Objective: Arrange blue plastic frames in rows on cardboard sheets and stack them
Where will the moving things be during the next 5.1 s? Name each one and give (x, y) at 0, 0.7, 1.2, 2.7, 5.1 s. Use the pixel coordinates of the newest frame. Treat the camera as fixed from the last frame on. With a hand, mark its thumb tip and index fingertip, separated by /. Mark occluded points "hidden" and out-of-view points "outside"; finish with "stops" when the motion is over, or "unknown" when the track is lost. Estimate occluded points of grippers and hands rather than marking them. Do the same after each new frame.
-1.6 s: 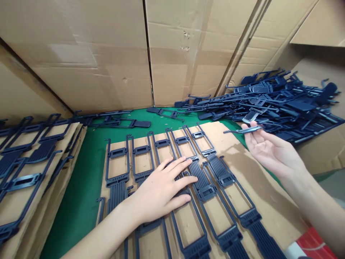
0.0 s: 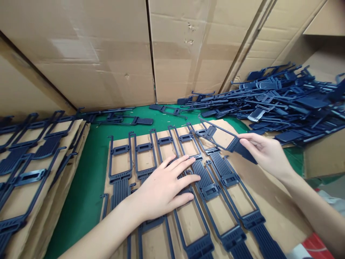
right hand: (242, 141)/(236, 140) (235, 145)/(233, 142) (233, 148)/(231, 145) (268, 101)/(277, 90) unknown

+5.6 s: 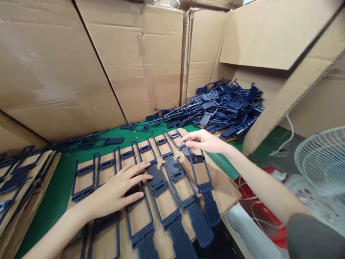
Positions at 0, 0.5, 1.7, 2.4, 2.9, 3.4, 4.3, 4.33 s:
blue plastic frame with ribbed tab: (202, 181) (198, 180) (204, 175) (192, 187) (205, 176) (204, 177) (206, 180) (206, 180)
left hand: (141, 193)/(152, 180) (178, 152)/(181, 151) (176, 155)/(180, 152) (178, 158)/(173, 161) (177, 155)/(179, 155) (177, 155)/(181, 153) stops
right hand: (184, 146)/(179, 145) (186, 136)/(187, 141) (189, 143)/(188, 143) (182, 162)/(178, 167) (188, 148)/(187, 157) (193, 145)/(192, 152) (184, 151)/(182, 151) (184, 151)/(182, 151)

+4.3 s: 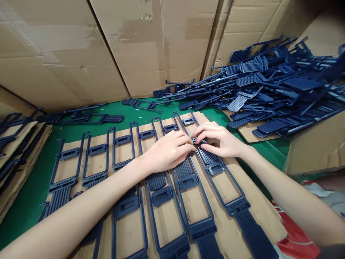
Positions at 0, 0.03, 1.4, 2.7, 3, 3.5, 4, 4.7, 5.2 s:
blue plastic frame with ribbed tab: (231, 197) (231, 197) (230, 197) (225, 194) (226, 195) (226, 198) stops
left hand: (191, 151)/(196, 151) (190, 151)/(197, 151) (190, 153)/(195, 153) (188, 154)/(193, 153) (188, 154)/(193, 153) (188, 153)/(193, 154) (186, 153)/(194, 152) (187, 159)/(195, 154) (188, 158)/(196, 154)
right hand: (201, 145)/(197, 145) (201, 145)/(197, 146) (199, 144)/(197, 147) (199, 143)/(196, 147) (199, 144)/(196, 148) (200, 144)/(195, 146) (241, 103)/(239, 96) (201, 87)/(200, 87) (203, 88)/(201, 91)

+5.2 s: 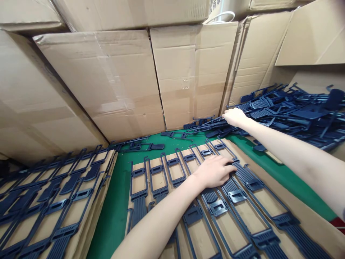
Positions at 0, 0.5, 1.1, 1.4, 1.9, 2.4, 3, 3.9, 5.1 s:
blue plastic frame with ribbed tab: hidden (245, 87) (249, 124) (255, 128) (261, 132) (259, 134) (256, 132) (271, 129) (252, 146)
left hand: (231, 173)/(237, 170) (230, 172)/(236, 170) (232, 171)/(236, 169) (231, 169)/(236, 169) (230, 169)/(237, 169) (231, 170)/(238, 170) (230, 169)/(236, 170) (249, 176)/(250, 161) (257, 177)/(238, 152)
right hand: (227, 118)/(225, 120) (249, 83)/(245, 87) (248, 118)/(250, 120) (264, 117)/(263, 121) (261, 121)/(265, 135) (258, 123)/(260, 137) (255, 125)/(261, 135) (248, 128)/(245, 131) (239, 133)/(239, 132)

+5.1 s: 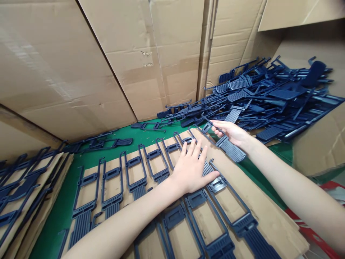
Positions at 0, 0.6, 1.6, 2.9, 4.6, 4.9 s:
blue plastic frame with ribbed tab: (220, 140) (222, 146) (216, 152) stops
blue plastic frame with ribbed tab: hidden hidden hidden hidden (303, 203) (280, 205)
right hand: (211, 123)/(211, 122) (209, 133)/(218, 138) (208, 135)/(218, 141) (210, 116)/(207, 115) (319, 209)/(313, 192) (295, 220)/(285, 195)

